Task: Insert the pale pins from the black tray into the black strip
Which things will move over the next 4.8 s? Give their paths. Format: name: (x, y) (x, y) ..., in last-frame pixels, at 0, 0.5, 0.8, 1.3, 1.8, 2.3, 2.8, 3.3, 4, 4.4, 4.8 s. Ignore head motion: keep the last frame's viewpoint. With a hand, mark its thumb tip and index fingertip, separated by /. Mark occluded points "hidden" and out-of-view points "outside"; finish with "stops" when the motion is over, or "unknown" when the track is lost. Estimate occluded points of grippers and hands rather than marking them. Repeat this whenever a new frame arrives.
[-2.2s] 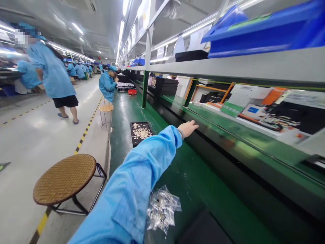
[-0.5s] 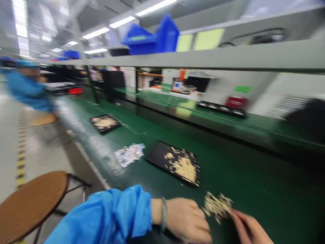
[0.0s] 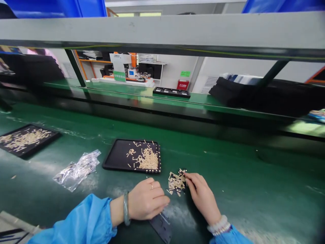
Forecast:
small pale pin: hidden hidden hidden hidden (164, 179) (149, 167) (144, 162) (141, 159) (144, 161) stops
left hand: (166, 204)/(169, 202) (165, 199)/(169, 197) (173, 181)/(177, 180) (180, 180)/(181, 184) (163, 174)/(161, 182) (148, 165)/(150, 172) (141, 162)/(146, 165) (139, 160)/(143, 164) (141, 159)/(142, 165) (143, 162)/(145, 165) (144, 163)/(146, 164)
right hand: (188, 181)/(184, 176) (186, 176)/(186, 181) (186, 177)/(185, 182) (185, 179)/(183, 184) (187, 177)/(185, 176) (150, 169)/(151, 164) (146, 165)/(145, 166) (153, 159)/(153, 162) (148, 162)/(147, 162) (146, 164)/(146, 165) (146, 163)/(145, 165)

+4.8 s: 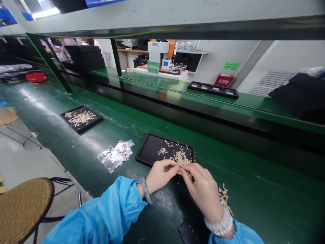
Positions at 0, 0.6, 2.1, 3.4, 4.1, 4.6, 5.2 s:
black plastic strip: (188, 233) (188, 233) hidden (179, 179) (177, 181) (179, 181) (184, 180)
small pale pin: (180, 167) (180, 168) hidden hidden (182, 199) (183, 197) (187, 195)

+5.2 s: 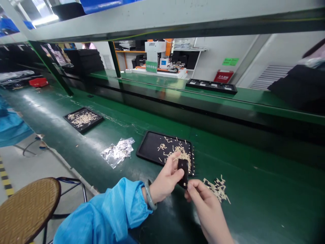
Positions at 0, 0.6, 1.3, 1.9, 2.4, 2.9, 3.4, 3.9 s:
black plastic strip: (183, 173) (193, 173) (190, 170) (189, 171) (189, 173) (189, 176) (194, 177) (192, 182)
small pale pin: (185, 184) (196, 187) (193, 185) (194, 183) (195, 184) hidden hidden hidden
left hand: (187, 170)/(182, 156) (196, 185)/(192, 188) (193, 182)/(190, 185) (193, 181)/(186, 174) (189, 181)/(185, 181) (187, 184)/(186, 186) (192, 179)/(191, 175) (190, 179)/(189, 181)
right hand: (188, 183)/(187, 192) (197, 186)/(195, 192) (197, 185)/(193, 191) (200, 186)/(198, 191) (202, 190)/(198, 191) (199, 195)/(196, 191) (201, 191)/(193, 184) (195, 187)/(193, 187)

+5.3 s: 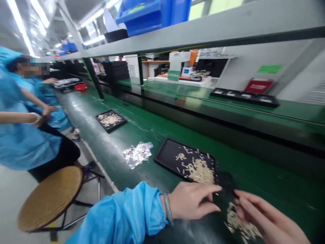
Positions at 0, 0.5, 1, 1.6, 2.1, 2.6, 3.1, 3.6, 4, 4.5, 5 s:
black plastic strip: (226, 186) (294, 183) stops
small pale pin: hidden hidden hidden (245, 212) (221, 215) (221, 208) (222, 204) (214, 192) (203, 179) stops
left hand: (222, 212)/(224, 191) (215, 206)/(222, 208) (243, 221)/(246, 227) (240, 213)/(238, 213) (217, 215)/(226, 216) (221, 207)/(219, 210) (222, 203)/(220, 210) (211, 193)/(213, 198) (204, 176)/(201, 183) stops
right hand: (240, 199)/(234, 194) (252, 212)/(243, 204) (277, 224)/(270, 224) (258, 225)/(246, 217) (224, 222)/(220, 220) (225, 212)/(222, 217) (228, 214)/(223, 208) (220, 198)/(214, 199) (219, 178)/(217, 178) (218, 176)/(214, 174) (216, 176)/(214, 175)

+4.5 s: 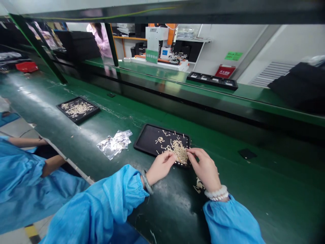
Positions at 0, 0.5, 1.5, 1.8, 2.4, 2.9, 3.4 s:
left hand: (178, 155)/(175, 162) (179, 155)/(176, 160) (176, 158)/(178, 160) (177, 162)/(179, 162) (176, 160)/(179, 162) stops
right hand: (189, 153)/(187, 152) (188, 153)/(187, 152) (182, 160)/(180, 160) (181, 161)/(179, 162) (182, 162)/(178, 161) (190, 154)/(190, 157) (190, 154)/(186, 151)

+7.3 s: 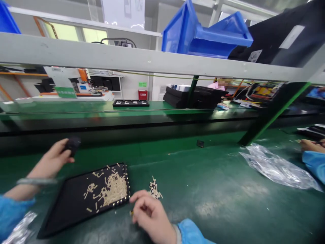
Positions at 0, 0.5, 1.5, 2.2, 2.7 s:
black plastic strip: (73, 146) outside (103, 238) stops
small pale pin: (132, 213) (152, 214) (130, 241) stops
left hand: (70, 147)/(69, 139) (129, 214)/(126, 195) (126, 213)/(124, 210) stops
right hand: (130, 211)/(135, 220) (151, 214)/(147, 212) (131, 236)/outside (133, 239)/outside (133, 240)/outside

